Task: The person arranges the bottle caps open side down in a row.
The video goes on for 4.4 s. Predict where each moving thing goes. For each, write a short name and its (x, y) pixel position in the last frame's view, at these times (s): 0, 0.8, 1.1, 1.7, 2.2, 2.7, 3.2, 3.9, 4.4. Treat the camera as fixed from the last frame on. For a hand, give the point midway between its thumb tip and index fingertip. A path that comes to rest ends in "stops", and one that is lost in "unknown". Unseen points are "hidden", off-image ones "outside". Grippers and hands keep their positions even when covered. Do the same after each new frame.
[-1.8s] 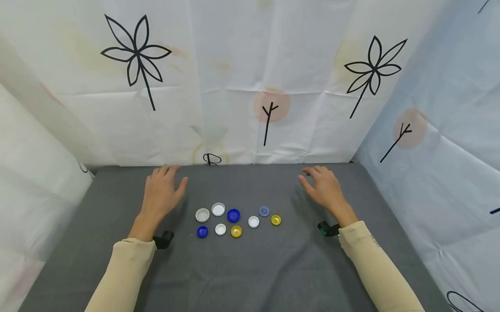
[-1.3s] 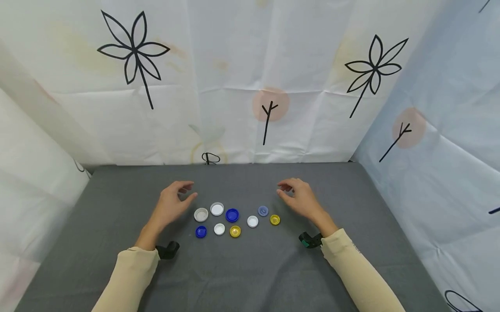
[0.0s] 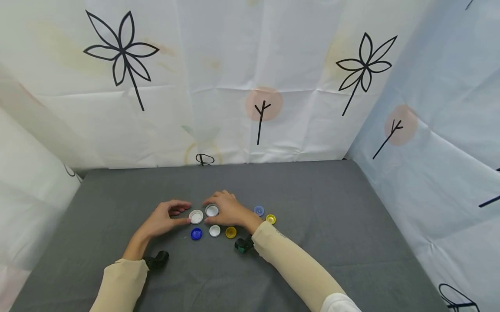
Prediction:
large white bottle cap: (196, 217) (197, 214) (200, 208) (215, 202) (230, 198) (238, 196) stops
left hand: (189, 213) (192, 216) (195, 211) (210, 206) (224, 201) (229, 198) stops
right hand: (201, 215) (197, 216) (200, 211) (214, 206) (228, 203) (237, 201) (240, 199) stops

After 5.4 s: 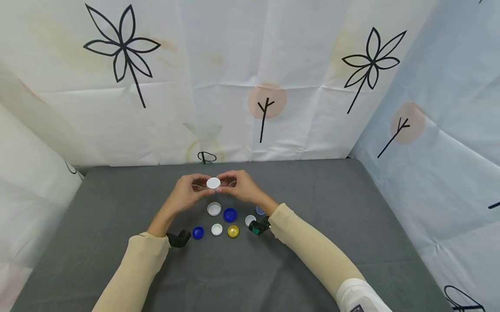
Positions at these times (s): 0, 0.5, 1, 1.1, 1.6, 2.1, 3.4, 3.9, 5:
large white bottle cap: (213, 183) (202, 176) (198, 176) (198, 177) (198, 179) stops
white bottle cap with clear rim: (214, 209) (214, 209) (214, 209) (214, 209) (214, 209) (214, 209) (214, 209) (215, 209) (233, 198)
left hand: (211, 186) (199, 178) (194, 178) (195, 179) (194, 182) (192, 181) (207, 210) (208, 212) (227, 201)
right hand: (214, 185) (202, 178) (197, 178) (198, 179) (197, 181) (201, 181) (216, 211) (214, 212) (232, 200)

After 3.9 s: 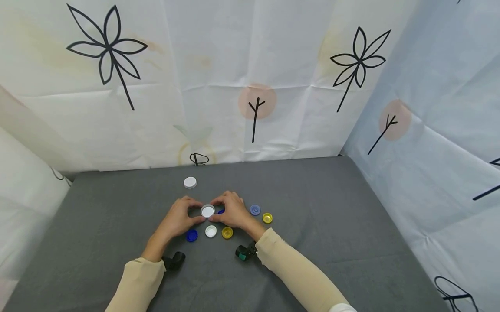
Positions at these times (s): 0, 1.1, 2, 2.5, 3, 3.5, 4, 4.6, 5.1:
white bottle cap with clear rim: (208, 211) (225, 198) (233, 197) (232, 197) (232, 195) (233, 194) (229, 195) (218, 183) (210, 177)
left hand: (201, 214) (220, 202) (225, 199) (224, 197) (224, 197) (225, 196) (224, 197) (215, 186) (208, 180)
right hand: (207, 213) (225, 201) (234, 200) (234, 198) (236, 197) (237, 197) (232, 197) (218, 185) (210, 180)

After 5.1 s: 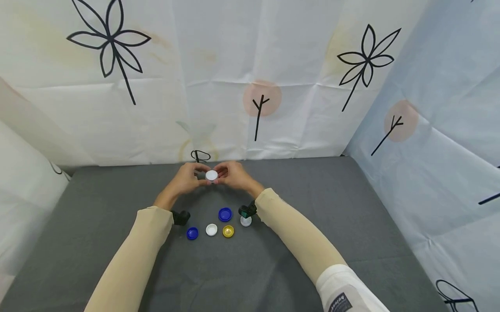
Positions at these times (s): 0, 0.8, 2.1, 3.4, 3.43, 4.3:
left hand: (209, 178) (205, 178) (214, 205) (216, 211) (216, 211) (219, 215)
right hand: (211, 178) (208, 179) (229, 200) (228, 214) stops

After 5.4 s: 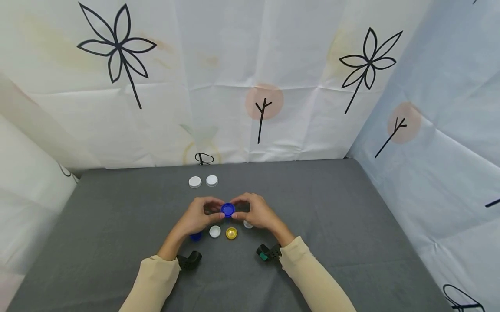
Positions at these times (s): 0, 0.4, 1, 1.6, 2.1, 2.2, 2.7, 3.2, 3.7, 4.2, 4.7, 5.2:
large dark blue bottle cap: (228, 210) (227, 205) (231, 200) (234, 198) (235, 199) (235, 199) (236, 197) (237, 196) (239, 196) (236, 196) (231, 182) (230, 178)
left hand: (223, 211) (222, 208) (226, 202) (228, 200) (227, 200) (227, 199) (229, 198) (229, 198) (233, 198) (232, 197) (228, 185) (226, 180)
right hand: (229, 211) (228, 207) (231, 203) (235, 201) (235, 201) (236, 200) (240, 197) (241, 196) (241, 197) (238, 198) (232, 184) (229, 181)

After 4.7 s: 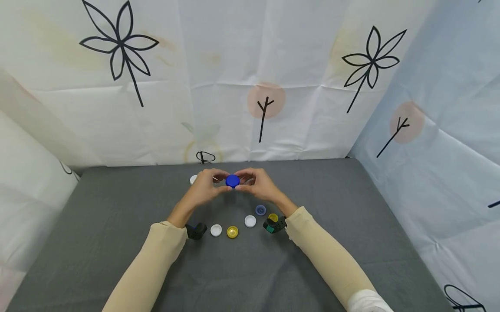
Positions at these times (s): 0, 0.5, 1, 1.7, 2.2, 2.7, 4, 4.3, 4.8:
small white bottle cap: (250, 221) (250, 221) (250, 221) (250, 221) (250, 221) (250, 221) (251, 220) (251, 219) (253, 210)
left hand: (229, 184) (227, 179) (226, 180) (225, 180) (228, 182) (242, 207) (248, 223) (248, 222) (251, 213)
right hand: (234, 183) (231, 179) (231, 179) (230, 179) (236, 179) (247, 202) (252, 223) (251, 222) (253, 213)

